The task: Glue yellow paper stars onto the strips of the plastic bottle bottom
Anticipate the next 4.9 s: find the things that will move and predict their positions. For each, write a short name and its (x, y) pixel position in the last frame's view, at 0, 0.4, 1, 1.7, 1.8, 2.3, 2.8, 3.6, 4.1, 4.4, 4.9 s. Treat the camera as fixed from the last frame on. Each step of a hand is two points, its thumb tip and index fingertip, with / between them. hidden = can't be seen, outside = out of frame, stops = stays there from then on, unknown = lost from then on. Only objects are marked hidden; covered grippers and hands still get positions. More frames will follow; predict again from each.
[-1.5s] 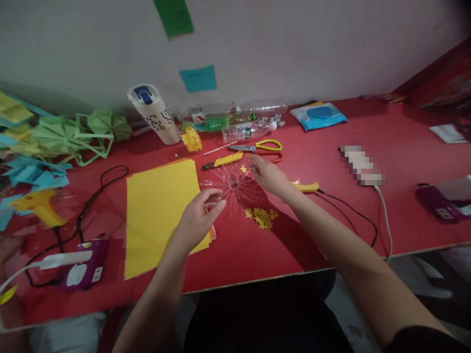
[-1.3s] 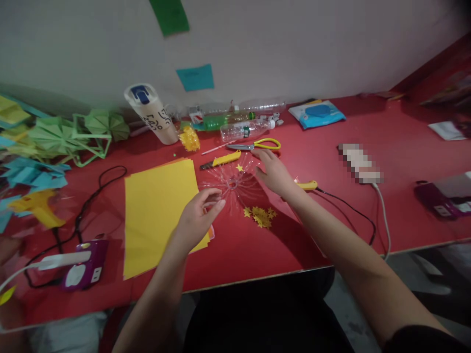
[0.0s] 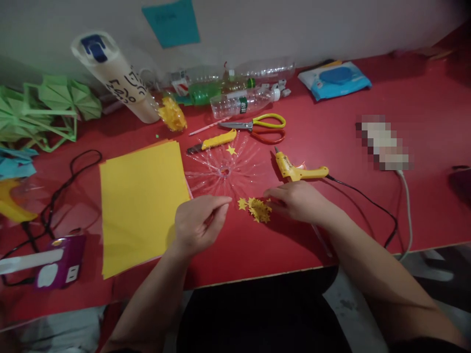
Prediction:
yellow hot glue gun: (293, 172) (293, 172) (293, 172) (293, 172) (293, 172) (293, 172) (289, 171) (283, 188) (277, 205) stops
yellow paper star: hidden hidden (262, 206) (253, 208) (253, 205) (255, 207) (244, 204) (217, 186) (225, 189) stops
left hand: (223, 204)/(233, 203) (243, 217)/(250, 217) (258, 217)/(259, 222) (256, 208)/(254, 221) (255, 209)/(253, 223) (258, 215)/(257, 218) (242, 206)/(242, 217) (215, 191)/(217, 202) (222, 195)/(224, 204) stops
right hand: (268, 201)/(269, 203) (265, 205)/(268, 207) (263, 203)/(262, 207) (263, 217)/(250, 209) (263, 212)/(252, 207) (259, 209)/(263, 213) (294, 175)/(284, 169) unknown

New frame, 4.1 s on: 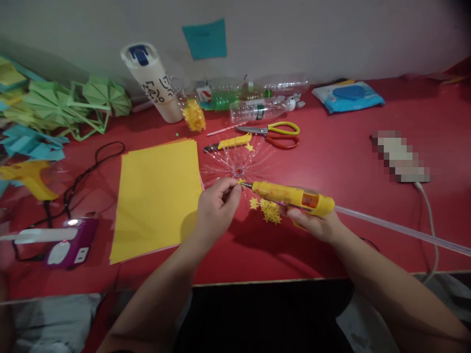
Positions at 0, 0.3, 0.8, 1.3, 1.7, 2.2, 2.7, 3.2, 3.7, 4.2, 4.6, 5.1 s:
yellow hot glue gun: (294, 199) (294, 199) (293, 201) (289, 208) (284, 215) (309, 174) (296, 176) (279, 173) stops
yellow paper star: (241, 182) (240, 183) (240, 182) (240, 183) (239, 182) (243, 184) (251, 193) (246, 198) (257, 157) (228, 148) stops
left hand: (238, 187)/(239, 197) (238, 187)/(238, 198) (238, 187)/(239, 198) (238, 187)/(238, 199) (238, 187)/(238, 199) (241, 188)/(241, 199) (251, 197)/(250, 207) (250, 211)/(247, 220) (214, 163)/(218, 160) (224, 156)/(229, 153) (226, 156)/(229, 155) (227, 158)/(230, 157)
right hand: (281, 210)/(274, 210) (279, 208)/(276, 211) (278, 212)/(278, 212) (272, 216)/(293, 218) (271, 214)/(286, 219) (309, 181)/(304, 176) (299, 182)/(292, 178) (254, 203)/(253, 207) (261, 158)/(263, 167) (233, 145)/(234, 150) stops

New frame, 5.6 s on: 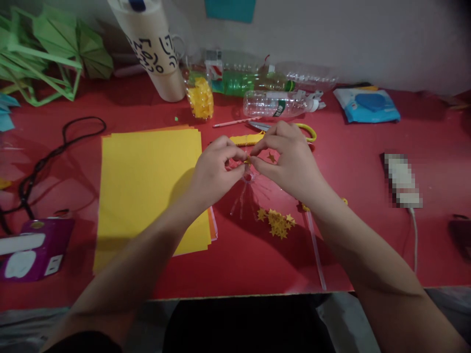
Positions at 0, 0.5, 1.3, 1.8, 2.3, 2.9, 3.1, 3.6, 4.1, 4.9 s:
left hand: (242, 163)/(246, 164) (244, 164)/(245, 165) (243, 164)/(247, 162) (229, 161)/(241, 162) (242, 160)/(254, 158) (274, 184)/(270, 164) (272, 180)/(271, 161) (271, 181)/(272, 159) (268, 182)/(267, 156) (237, 196)/(238, 201)
right hand: (253, 155)/(252, 159) (258, 152)/(252, 158) (281, 151)/(271, 154) (323, 161)/(309, 163) (306, 169)/(293, 170) (265, 143)/(266, 150) (268, 140)/(269, 148) (285, 163)/(278, 165) (279, 172)/(274, 173) (300, 202)/(296, 206)

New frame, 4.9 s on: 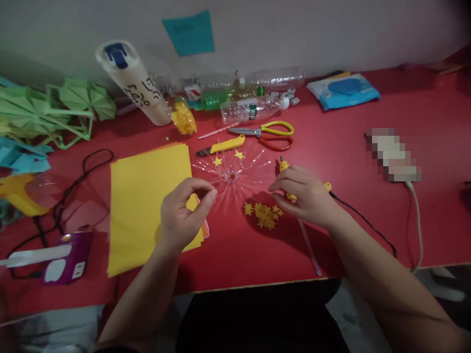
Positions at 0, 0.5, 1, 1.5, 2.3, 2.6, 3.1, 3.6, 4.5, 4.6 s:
yellow hot glue gun: (291, 183) (291, 183) (291, 183) (291, 183) (291, 183) (291, 183) (291, 183) (289, 180) (273, 219) (273, 218)
yellow paper star: hidden hidden hidden hidden (249, 216) (252, 217) (251, 215) (219, 197) (223, 195) (222, 195)
left hand: (210, 193)/(212, 197) (247, 223)/(248, 226) (253, 227)/(252, 231) (255, 229)/(257, 230) (253, 220)/(255, 226) (252, 223)/(250, 237) (251, 220)/(249, 225) (220, 201)/(220, 203) (221, 201)/(222, 208) (221, 201)/(222, 208)
right hand: (272, 191)/(270, 196) (270, 206)/(269, 205) (269, 206)/(267, 208) (271, 204)/(275, 211) (257, 224)/(245, 219) (255, 219)/(256, 223) (264, 208)/(265, 214) (302, 186)/(295, 179) (254, 225)/(272, 230) (255, 224)/(274, 230)

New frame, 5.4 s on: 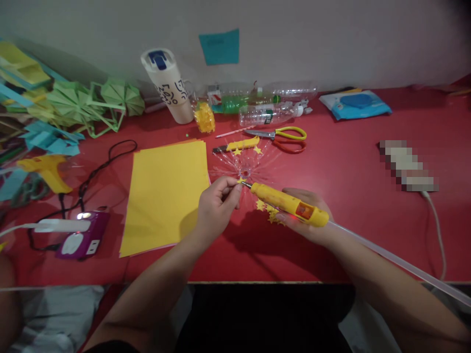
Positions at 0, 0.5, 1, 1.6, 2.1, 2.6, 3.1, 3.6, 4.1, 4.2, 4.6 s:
yellow hot glue gun: (290, 205) (290, 205) (300, 195) (299, 175) (314, 163) stops
yellow paper star: (241, 181) (241, 182) (242, 183) (255, 186) (266, 188) (259, 181) (252, 162) (247, 163) stops
left hand: (239, 186)/(240, 193) (239, 187)/(240, 194) (237, 186)/(240, 192) (255, 189)/(252, 195) (263, 194)/(260, 202) (255, 181)/(252, 190) (242, 162)/(239, 161) (239, 163)/(242, 163) (241, 165)/(243, 165) stops
right hand: (271, 211)/(288, 218) (269, 212)/(289, 217) (281, 198)/(296, 201) (310, 181)/(301, 175) (269, 186)/(265, 188) (260, 176)/(263, 182) (251, 159)/(254, 167) (249, 159)/(251, 168) (251, 158)/(254, 166) stops

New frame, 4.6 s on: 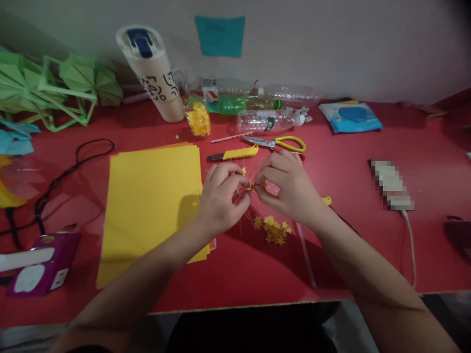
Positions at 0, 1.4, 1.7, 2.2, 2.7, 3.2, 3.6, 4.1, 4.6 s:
yellow paper star: (250, 187) (249, 187) (248, 185) (243, 183) (242, 182) stops
left hand: (243, 187)/(246, 188) (244, 187)/(245, 188) (243, 187)/(245, 188) (237, 186)/(239, 184) (235, 188)/(236, 178) (235, 188)/(236, 180) (235, 188)/(236, 181) (232, 187)/(236, 182) (220, 199)/(214, 180)
right hand: (257, 181)/(258, 190) (253, 181)/(252, 182) (254, 179)/(253, 180) (270, 175)/(269, 180) (259, 183)/(255, 185) (249, 188)/(241, 186) (250, 190)/(243, 191) (283, 178)/(273, 171) (285, 181)/(263, 166)

